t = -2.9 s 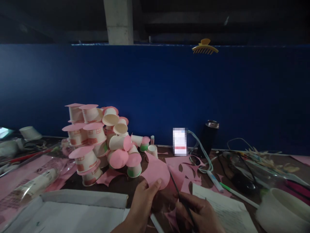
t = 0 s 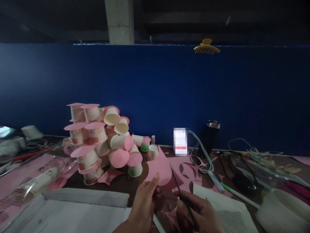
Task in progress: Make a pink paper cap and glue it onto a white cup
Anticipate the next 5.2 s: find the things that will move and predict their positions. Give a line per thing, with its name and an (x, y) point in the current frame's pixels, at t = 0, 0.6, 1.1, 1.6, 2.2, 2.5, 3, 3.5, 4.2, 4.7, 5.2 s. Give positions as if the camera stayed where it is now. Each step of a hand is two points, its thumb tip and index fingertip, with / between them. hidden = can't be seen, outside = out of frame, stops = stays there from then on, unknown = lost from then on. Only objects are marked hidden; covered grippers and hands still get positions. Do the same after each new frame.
pink paper cutout: (159, 171) (159, 176) (159, 176) (158, 175) (156, 175) (160, 178) (160, 177) (159, 175) (157, 173) (160, 177) (161, 178)
left hand: (160, 176)/(158, 188) (166, 182)/(168, 194) (166, 180)/(167, 187) (165, 178)/(167, 182) (165, 178)/(167, 182) (167, 183)/(166, 183) (168, 180)/(169, 184) (165, 178)/(169, 180) (162, 176)/(160, 186) (166, 180)/(167, 181) (168, 180)/(168, 182)
right hand: (175, 199)/(172, 196) (173, 202)/(169, 196) (175, 201)/(173, 204) (174, 200)/(170, 202) (171, 204)/(168, 198) (173, 202)/(170, 197) (175, 200)/(170, 198) unknown

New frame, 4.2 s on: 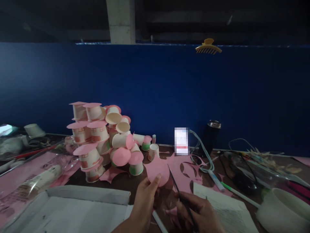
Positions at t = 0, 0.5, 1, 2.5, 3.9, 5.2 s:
pink paper cutout: (158, 172) (161, 175) (162, 176) (160, 172) (163, 175) (164, 177)
left hand: (163, 174)/(161, 184) (167, 178)/(168, 179) (169, 178)/(169, 180) (164, 175)/(161, 186) (167, 178)/(167, 182) (168, 180)/(167, 182)
right hand: (172, 203)/(171, 203) (176, 199)/(171, 197) (176, 198)/(172, 196) (174, 200)/(172, 201) (176, 201)/(172, 198) (178, 197)/(174, 195)

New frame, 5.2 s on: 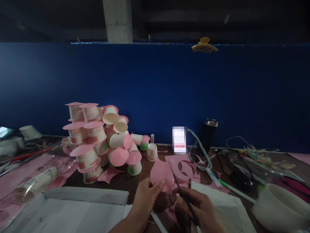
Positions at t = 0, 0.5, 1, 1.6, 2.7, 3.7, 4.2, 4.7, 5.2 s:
left hand: (166, 179)/(165, 181) (165, 177)/(165, 181) (164, 176)/(162, 183) (161, 175)/(159, 184) (164, 176)/(160, 187) (162, 176)/(161, 183) (166, 178)/(165, 182) (165, 178)/(165, 181) (164, 178)/(159, 188)

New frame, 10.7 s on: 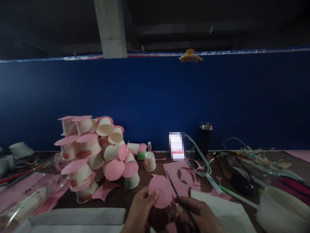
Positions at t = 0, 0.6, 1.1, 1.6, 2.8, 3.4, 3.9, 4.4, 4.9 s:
pink paper cutout: (161, 191) (160, 190) (160, 191) (160, 190) (160, 191) (160, 192) (155, 186) (154, 186) (152, 186)
left hand: (159, 189)/(161, 191) (158, 188)/(160, 191) (159, 188)/(162, 191) (159, 189)/(160, 192) (159, 189)/(160, 194) (160, 189)/(161, 193) (154, 186)/(154, 183) stops

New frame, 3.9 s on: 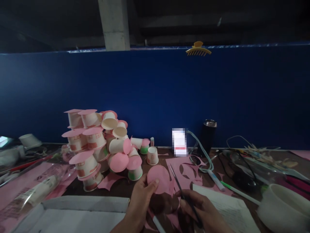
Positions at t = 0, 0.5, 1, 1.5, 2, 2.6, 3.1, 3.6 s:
black-handled scissors: (181, 190) (182, 190) (182, 190) (177, 194) (176, 195) (177, 194) (177, 194) (181, 190)
left hand: (158, 179)/(158, 176) (159, 180)/(157, 174) (158, 180)/(157, 175) (158, 178)/(153, 180) (160, 180)/(157, 183) (163, 182)/(161, 183) stops
right hand: (179, 200)/(175, 198) (179, 194)/(177, 200) (179, 195)/(178, 200) (174, 204)/(171, 207) (174, 205)/(167, 203) (173, 207)/(170, 204) (172, 204)/(170, 204) (178, 198)/(181, 197)

